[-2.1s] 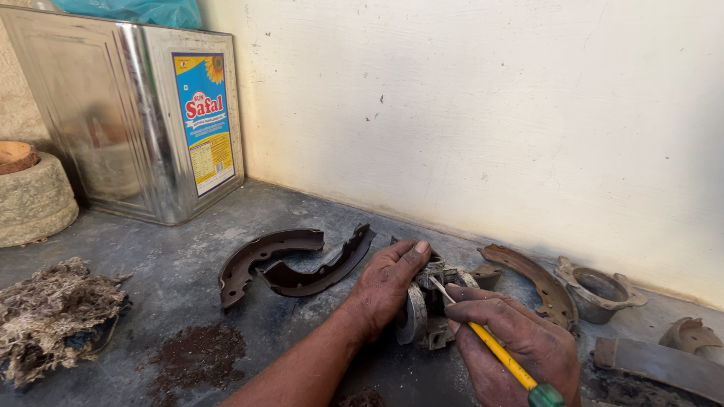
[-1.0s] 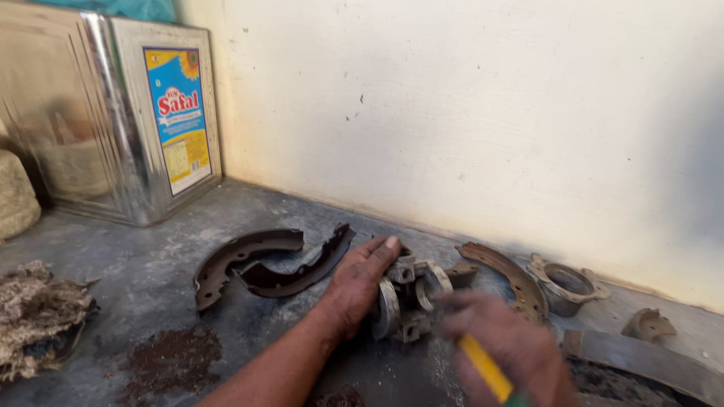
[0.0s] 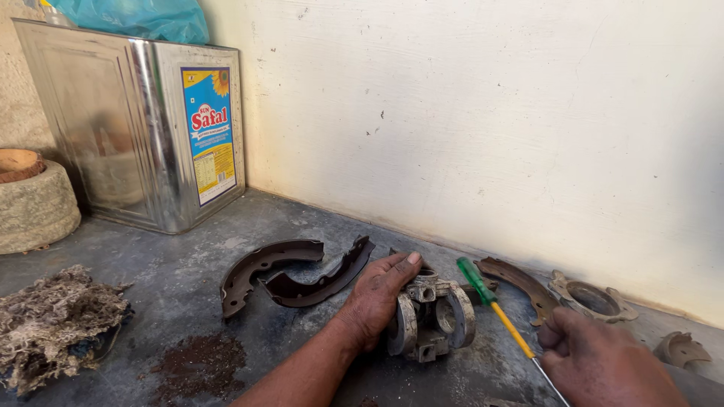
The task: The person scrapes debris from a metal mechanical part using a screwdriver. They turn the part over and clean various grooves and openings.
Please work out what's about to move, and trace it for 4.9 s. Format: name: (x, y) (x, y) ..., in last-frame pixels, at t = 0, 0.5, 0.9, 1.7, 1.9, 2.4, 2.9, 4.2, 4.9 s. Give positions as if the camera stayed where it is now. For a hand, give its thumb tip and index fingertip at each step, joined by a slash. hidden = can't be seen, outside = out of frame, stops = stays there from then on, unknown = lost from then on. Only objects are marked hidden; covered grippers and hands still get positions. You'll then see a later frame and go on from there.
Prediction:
grey metal mechanical housing: (431, 317) (431, 314) (425, 315) (427, 312) (424, 315) (429, 321) (434, 330) (444, 332) (441, 331)
flat metal scraper blade: hidden (506, 397) hidden hidden hidden (457, 300) (455, 290) hidden hidden
left hand: (417, 252)/(424, 266) (417, 251)/(420, 261) (419, 254)/(431, 271) (413, 252)/(416, 258) (418, 255)/(422, 264) (420, 254)/(435, 286) (417, 247)/(443, 288) (429, 246)/(434, 302) (430, 244)/(439, 300)
right hand: (546, 357)/(553, 345) (526, 398)/(527, 388) (465, 326)/(459, 287) (441, 337)/(431, 316) (457, 329)/(447, 303) (461, 318)/(461, 291) (478, 307)/(469, 283) (490, 307)/(485, 294) (479, 310)/(473, 288)

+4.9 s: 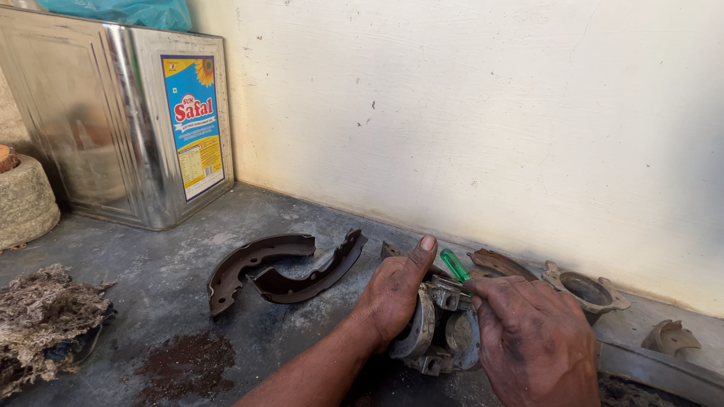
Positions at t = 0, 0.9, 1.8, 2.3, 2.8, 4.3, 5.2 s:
grey metal mechanical housing: (437, 326) (435, 328) (431, 323) (421, 314) (419, 309) (433, 309) (432, 308)
flat metal scraper blade: hidden (460, 294) (442, 292) (441, 309) (554, 364) (586, 382) (424, 320)
left hand: (426, 237)/(434, 294) (426, 239)/(441, 293) (415, 240)/(448, 284) (398, 236)/(426, 270) (410, 239)/(430, 277) (426, 275)/(415, 258) (411, 269)/(411, 273)
right hand: (476, 304)/(470, 282) (471, 312)/(466, 298) (460, 319)/(451, 291) (455, 315)/(448, 305) (456, 345)/(431, 310) (453, 359)/(447, 324) (447, 364)/(430, 328)

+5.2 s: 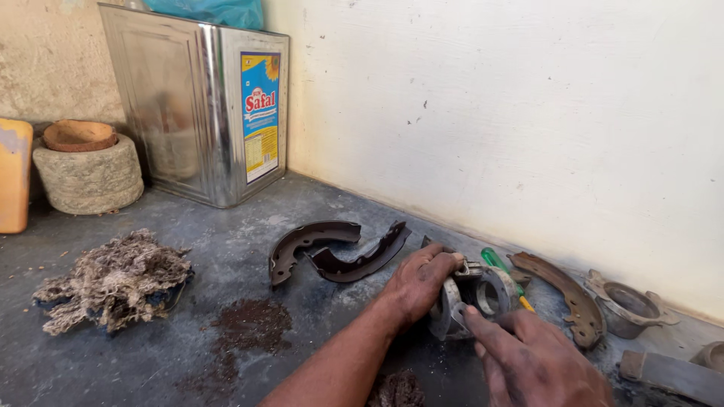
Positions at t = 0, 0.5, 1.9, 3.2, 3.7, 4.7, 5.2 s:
flat metal scraper blade: (462, 310) (459, 318) hidden hidden hidden (454, 301) (445, 299)
left hand: (455, 259)/(452, 265) (455, 258)/(450, 257) (454, 250)/(449, 253) (436, 231)/(467, 265) (439, 229)/(466, 266) (435, 234)/(439, 226) (437, 235)/(443, 227)
right hand: (482, 352)/(468, 318) (478, 354)/(459, 325) (475, 344)/(467, 320) (468, 339)/(459, 314) (469, 335)/(458, 309) stops

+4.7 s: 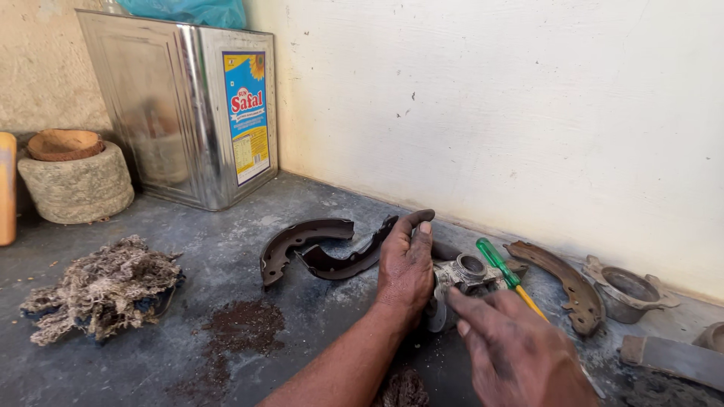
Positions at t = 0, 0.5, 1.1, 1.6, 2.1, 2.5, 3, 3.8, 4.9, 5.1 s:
flat metal scraper blade: (450, 291) (441, 289) hidden hidden (449, 306) (446, 318) (459, 309) (465, 289) (446, 307) (450, 308)
left hand: (428, 223)/(433, 215) (430, 224)/(437, 216) (417, 230)/(425, 223) (414, 226)/(425, 225) (412, 229)/(423, 228) (451, 223)/(446, 237) (453, 239)/(433, 243) (436, 247)/(447, 247) (428, 238)/(444, 248) (427, 239)/(447, 251)
right hand: (468, 330)/(454, 301) (464, 326)/(450, 299) (461, 334)/(448, 308) (470, 332)/(450, 307) (473, 333)/(450, 304) (469, 349)/(453, 324) (477, 349)/(464, 307) (483, 336)/(469, 298) (475, 347)/(461, 323) (475, 344)/(460, 318)

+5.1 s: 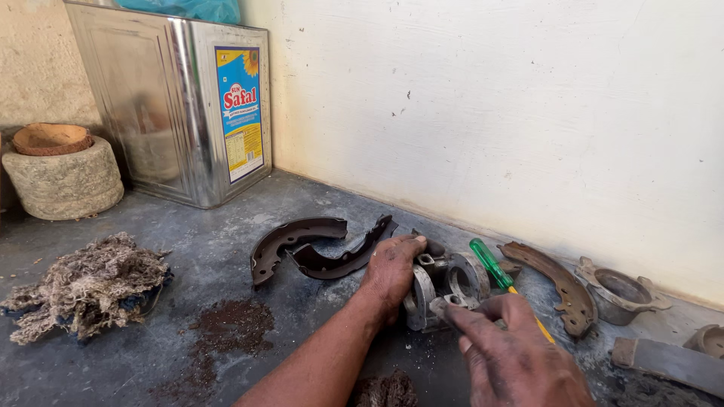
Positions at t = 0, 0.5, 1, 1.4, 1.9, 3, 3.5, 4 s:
grey metal mechanical housing: (447, 291) (446, 293) (449, 293) (434, 281) (439, 287) (452, 284) (445, 281) (445, 285)
flat metal scraper blade: (441, 309) (451, 296) (444, 300) (448, 305) (439, 310) (494, 290) (467, 299) (472, 296)
left hand: (419, 239)/(440, 251) (412, 220)/(439, 234) (410, 210)/(427, 218) (381, 205)/(408, 224) (447, 263)/(444, 245) (469, 358)/(431, 250) (458, 334)/(453, 245) (458, 332)/(448, 246)
right hand: (466, 345)/(452, 319) (477, 337)/(463, 307) (469, 338)/(452, 312) (477, 347)/(458, 320) (469, 350)/(451, 319) (508, 316)/(504, 287) (489, 339)/(475, 306) (491, 338)/(476, 306)

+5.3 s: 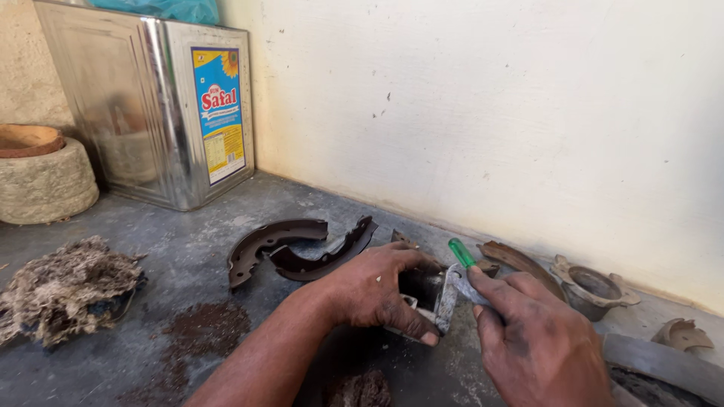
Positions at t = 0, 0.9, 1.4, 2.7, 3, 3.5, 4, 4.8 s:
grey metal mechanical housing: (427, 296) (432, 293) (436, 284) (422, 293) stops
flat metal scraper blade: (467, 287) (456, 308) (457, 307) (463, 290) (465, 286) (446, 280) (445, 293) (426, 291)
left hand: (428, 350)/(431, 264) (419, 345)/(426, 263) (431, 343)/(423, 252) (418, 248)/(423, 265) (415, 255)/(416, 269) (418, 257)/(423, 260) (413, 259)/(417, 268) (421, 252)/(426, 258)
right hand: (483, 314)/(473, 279) (481, 337)/(468, 298) (478, 337)/(470, 298) (478, 317)/(478, 287) (479, 315)/(476, 290) (459, 308)/(460, 287) (454, 319)/(453, 291) (443, 319)/(444, 286)

